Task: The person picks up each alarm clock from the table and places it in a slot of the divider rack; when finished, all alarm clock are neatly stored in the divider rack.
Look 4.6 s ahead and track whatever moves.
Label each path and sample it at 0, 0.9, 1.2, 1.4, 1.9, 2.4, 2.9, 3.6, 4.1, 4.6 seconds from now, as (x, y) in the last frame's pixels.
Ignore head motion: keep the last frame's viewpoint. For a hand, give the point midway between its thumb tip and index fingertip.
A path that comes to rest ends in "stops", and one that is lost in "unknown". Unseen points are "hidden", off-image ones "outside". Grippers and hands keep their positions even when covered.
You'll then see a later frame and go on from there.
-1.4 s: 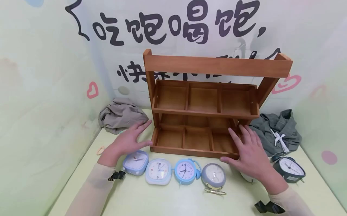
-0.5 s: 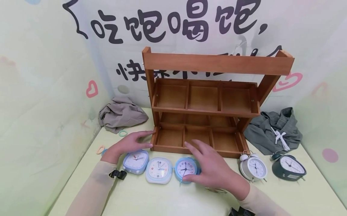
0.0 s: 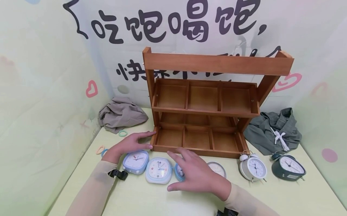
pale blue-white square alarm clock: (159, 170) (157, 170) (157, 170) (157, 170) (157, 171) (162, 161) (171, 146) (171, 135) (170, 138) (169, 138)
right hand: (168, 170) (157, 172) (157, 172) (158, 171) (157, 172) (163, 163) (170, 147) (170, 136) (169, 138) (169, 139)

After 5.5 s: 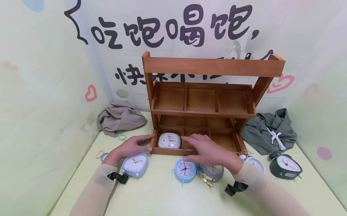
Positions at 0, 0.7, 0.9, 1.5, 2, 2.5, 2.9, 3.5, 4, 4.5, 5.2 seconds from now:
blue round twin-bell alarm clock: (185, 170) (185, 170) (185, 170) (184, 172) (184, 171) (182, 169) (190, 154) (199, 138) stops
right hand: (183, 149) (187, 172) (186, 172) (183, 173) (181, 175) (180, 170) (188, 157) (197, 139) (195, 138) stops

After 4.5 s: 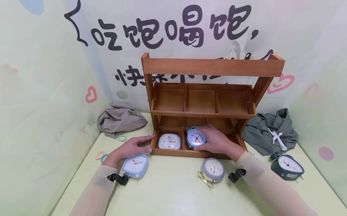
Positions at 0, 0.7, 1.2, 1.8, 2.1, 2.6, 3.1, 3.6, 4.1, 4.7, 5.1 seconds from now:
right hand: (194, 139) (194, 138) (195, 139) (199, 139) (205, 145) (213, 157) (214, 163) (212, 168) stops

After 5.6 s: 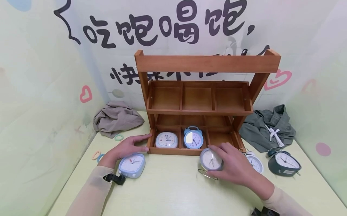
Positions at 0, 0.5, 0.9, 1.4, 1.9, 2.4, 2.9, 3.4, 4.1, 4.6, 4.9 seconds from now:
grey round alarm clock with gold stand: (211, 160) (220, 143) (223, 135) (222, 136) (220, 137) (220, 139) (218, 139) (214, 141) stops
white twin-bell alarm clock: (253, 164) (253, 164) (253, 164) (253, 164) (253, 164) (253, 164) (253, 164) (253, 164) (244, 166) stops
right hand: (209, 162) (219, 145) (223, 136) (222, 137) (220, 138) (220, 138) (225, 136) (239, 144) (249, 165) (247, 169) (247, 169)

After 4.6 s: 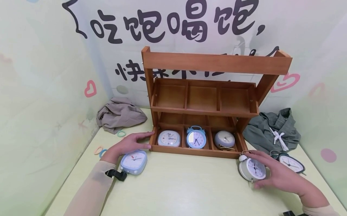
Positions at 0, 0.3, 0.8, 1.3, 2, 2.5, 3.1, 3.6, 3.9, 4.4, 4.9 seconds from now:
white twin-bell alarm clock: (253, 169) (252, 169) (249, 168) (250, 164) (226, 139) (203, 113) (181, 98) (173, 94) stops
right hand: (250, 171) (250, 171) (248, 169) (248, 167) (224, 141) (201, 115) (178, 98) (168, 95) stops

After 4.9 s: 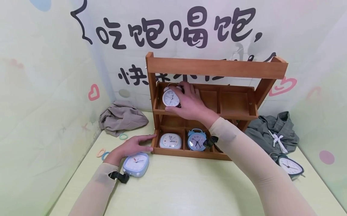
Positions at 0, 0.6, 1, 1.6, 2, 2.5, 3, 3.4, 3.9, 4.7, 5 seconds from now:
dark green twin-bell alarm clock: (290, 167) (290, 167) (290, 167) (290, 167) (290, 167) (290, 167) (290, 167) (284, 166) (284, 168) (282, 167) (281, 167)
right hand: (168, 98) (171, 98) (193, 113) (224, 139) (246, 145) (265, 148) (276, 159) (282, 163) stops

